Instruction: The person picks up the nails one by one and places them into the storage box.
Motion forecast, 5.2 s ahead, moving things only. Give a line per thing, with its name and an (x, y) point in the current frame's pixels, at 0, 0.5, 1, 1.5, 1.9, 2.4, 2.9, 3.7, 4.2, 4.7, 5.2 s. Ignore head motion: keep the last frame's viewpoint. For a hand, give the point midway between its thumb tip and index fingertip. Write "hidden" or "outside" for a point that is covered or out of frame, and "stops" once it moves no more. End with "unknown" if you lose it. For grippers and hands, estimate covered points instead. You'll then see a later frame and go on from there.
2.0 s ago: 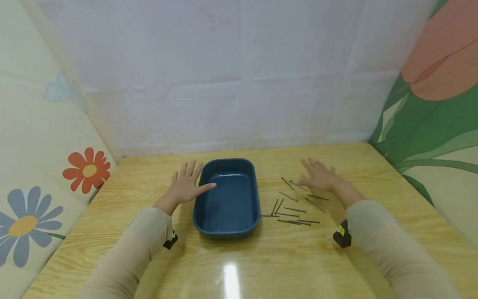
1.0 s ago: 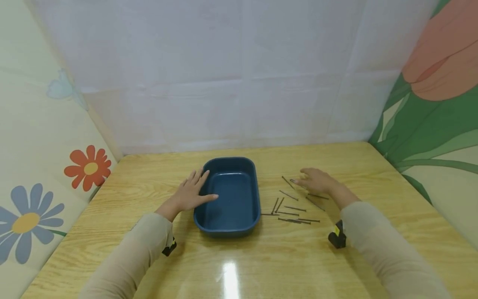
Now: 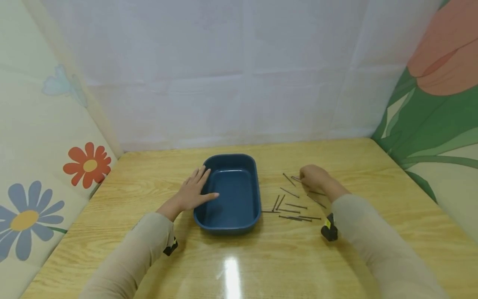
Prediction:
long dark metal nail: hidden hidden (300, 176) (296, 174) (289, 174) (276, 174) (268, 175) (253, 178) (242, 182) (235, 189) (232, 195)
right hand: (307, 181) (308, 181) (308, 180) (303, 178) (295, 178) (282, 177) (274, 178) (260, 183) (249, 186) (241, 193) (239, 199)

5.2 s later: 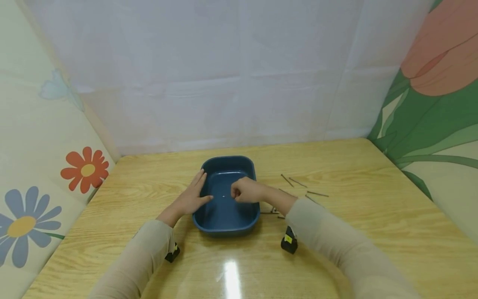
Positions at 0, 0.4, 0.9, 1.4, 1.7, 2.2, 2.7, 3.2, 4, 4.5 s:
long dark metal nail: (231, 197) (228, 204) (230, 211) stops
right hand: (238, 201) (236, 207) (236, 210) (235, 211) (235, 210) (232, 203) (240, 192) (254, 185) (275, 182) (286, 179)

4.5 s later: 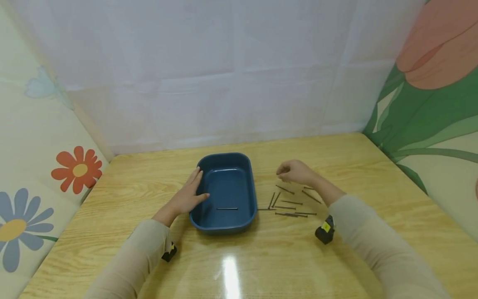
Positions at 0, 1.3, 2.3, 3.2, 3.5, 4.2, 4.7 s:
long dark metal nail: (294, 178) (294, 178) (294, 178) (293, 176) (292, 175) (278, 174) (264, 175)
right hand: (282, 176) (294, 172) (297, 177) (299, 178) (297, 178) (282, 175) (267, 176)

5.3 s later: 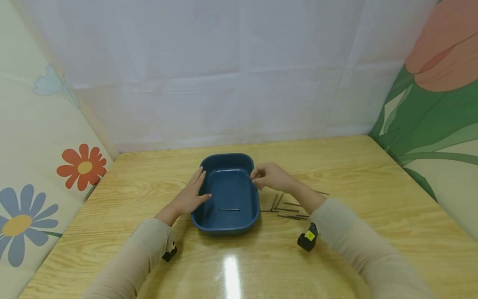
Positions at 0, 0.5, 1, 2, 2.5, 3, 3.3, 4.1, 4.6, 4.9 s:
long dark metal nail: (253, 180) (243, 186) (237, 194) (229, 206) (227, 213) (227, 219) stops
right hand: (256, 182) (246, 187) (239, 196) (233, 210) (233, 216) (231, 220) (231, 220) (230, 215) (241, 202) (246, 197)

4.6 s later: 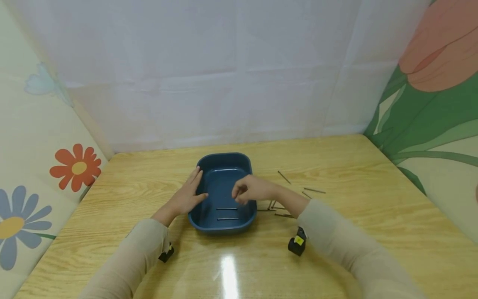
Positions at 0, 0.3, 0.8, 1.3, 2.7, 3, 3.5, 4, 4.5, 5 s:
right hand: (238, 201) (243, 196) (253, 192) (266, 191) (296, 185) (302, 184) (311, 182) (315, 183) (316, 187) (316, 189)

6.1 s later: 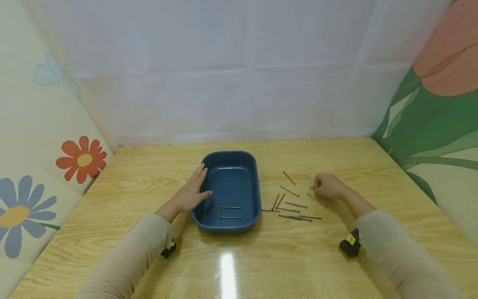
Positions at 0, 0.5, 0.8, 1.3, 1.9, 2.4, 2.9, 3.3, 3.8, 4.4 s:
long dark metal nail: (318, 189) (310, 185) (306, 185) (298, 183) (287, 181) (273, 181) (261, 181) (251, 183) (241, 185) (235, 188)
right hand: (322, 192) (312, 188) (307, 187) (300, 185) (287, 182) (274, 180) (263, 180) (252, 182) (241, 185) (236, 190)

